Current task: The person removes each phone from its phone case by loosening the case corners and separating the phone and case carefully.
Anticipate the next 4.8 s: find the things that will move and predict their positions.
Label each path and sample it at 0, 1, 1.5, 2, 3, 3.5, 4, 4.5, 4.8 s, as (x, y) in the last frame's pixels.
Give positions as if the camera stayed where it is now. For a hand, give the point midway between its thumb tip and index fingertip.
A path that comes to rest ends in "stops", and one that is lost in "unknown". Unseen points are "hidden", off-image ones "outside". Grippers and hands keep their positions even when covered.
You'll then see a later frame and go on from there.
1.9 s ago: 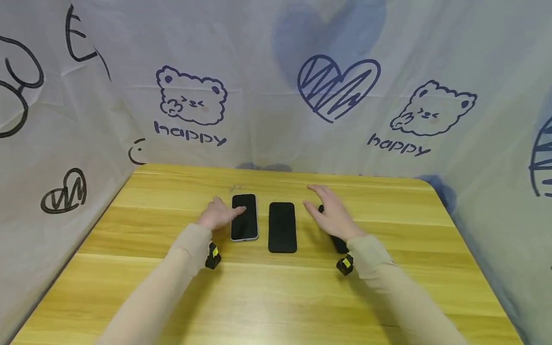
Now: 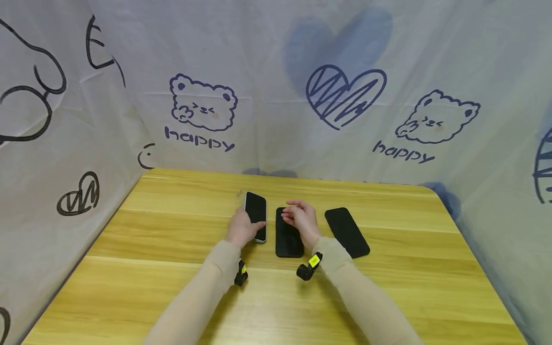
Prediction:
black smartphone: (256, 217) (264, 209) (272, 208) (274, 215) (274, 220) (274, 222) (274, 220) (274, 223) (276, 225)
light blue phone case: (255, 218) (264, 211) (272, 209) (274, 216) (273, 221) (274, 223) (274, 221) (273, 224) (274, 226)
left hand: (253, 214) (265, 211) (271, 212) (274, 217) (272, 224) (272, 225) (271, 222) (272, 225) (274, 228)
right hand: (284, 203) (292, 195) (294, 186) (289, 193) (292, 203) stops

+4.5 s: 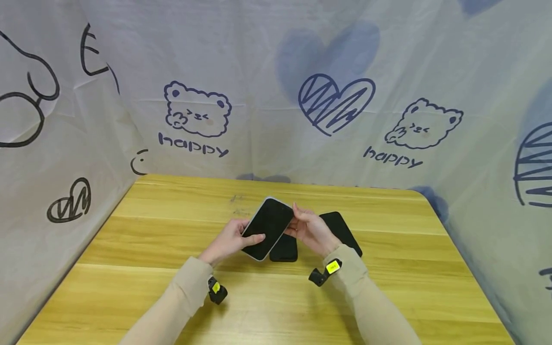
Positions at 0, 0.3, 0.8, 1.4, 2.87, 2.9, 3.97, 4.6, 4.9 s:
black smartphone: (267, 228) (270, 229) (270, 227) (272, 227) (268, 205) stops
light blue phone case: (267, 229) (268, 230) (268, 228) (271, 229) (267, 206) stops
left hand: (265, 229) (268, 232) (269, 230) (268, 224) (263, 204) stops

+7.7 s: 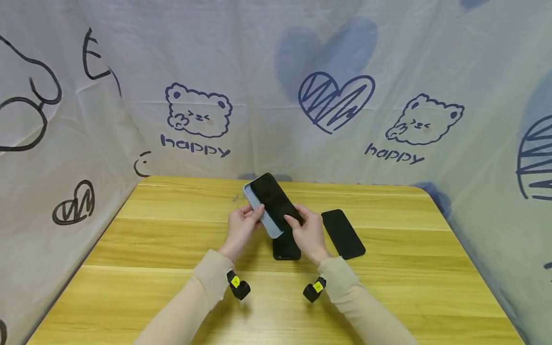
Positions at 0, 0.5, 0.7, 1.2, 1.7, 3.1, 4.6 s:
black smartphone: (276, 203) (293, 196) (299, 196) (302, 201) (298, 204) (305, 207) (381, 209)
light blue phone case: (262, 211) (256, 211) (253, 217) (248, 228) (242, 229) stops
left hand: (262, 204) (250, 207) (247, 212) (243, 220) (236, 223) (230, 225) (280, 223)
right hand: (282, 210) (295, 205) (300, 205) (303, 208) (300, 211) (306, 213) (378, 213)

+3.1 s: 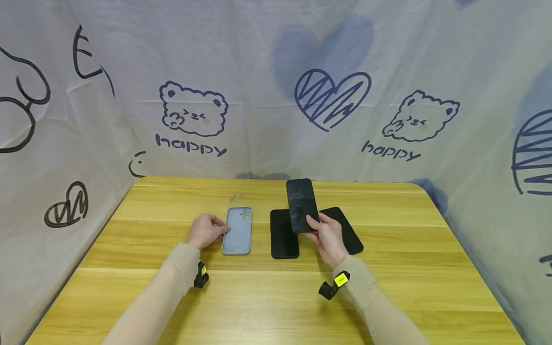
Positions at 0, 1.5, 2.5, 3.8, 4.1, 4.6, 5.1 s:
black smartphone: (303, 205) (378, 206) stops
left hand: (228, 224) (278, 222) (278, 224) (276, 221) (278, 222) (280, 226) (282, 227)
right hand: (304, 211) (376, 210) (379, 219) (347, 207) (338, 209) (323, 211) (317, 213)

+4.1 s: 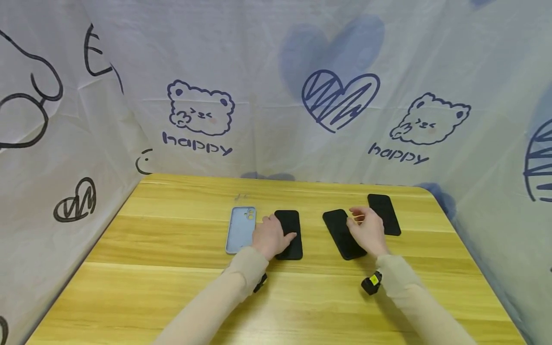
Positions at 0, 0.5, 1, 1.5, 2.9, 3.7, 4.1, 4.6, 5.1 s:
smartphone in black case: (288, 235) (289, 234) (288, 234) (288, 234) (283, 231) (285, 228) (286, 226) (290, 220) (299, 216)
left hand: (282, 223) (284, 227) (286, 228) (287, 231) (284, 233) (278, 226) (280, 222) (284, 219) (293, 216)
right hand: (343, 212) (327, 213) (321, 215) (322, 217) (317, 214) (318, 210) (320, 210) (321, 204) (321, 193)

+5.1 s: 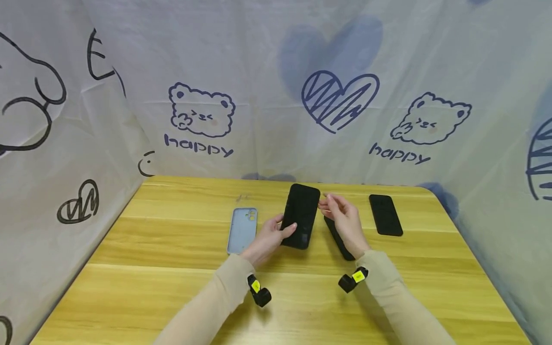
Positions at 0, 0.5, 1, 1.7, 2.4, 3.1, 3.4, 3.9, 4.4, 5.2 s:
smartphone in black case: (299, 217) (304, 220) (304, 221) (303, 223) (303, 225) (306, 227) (308, 229) (308, 226) stops
left hand: (294, 217) (298, 221) (298, 224) (297, 227) (296, 227) (297, 230) (301, 232) (302, 226) (300, 224) (299, 222)
right hand: (321, 193) (317, 196) (316, 198) (317, 203) (319, 205) (321, 202) (321, 201) (323, 198) (320, 195) (316, 198)

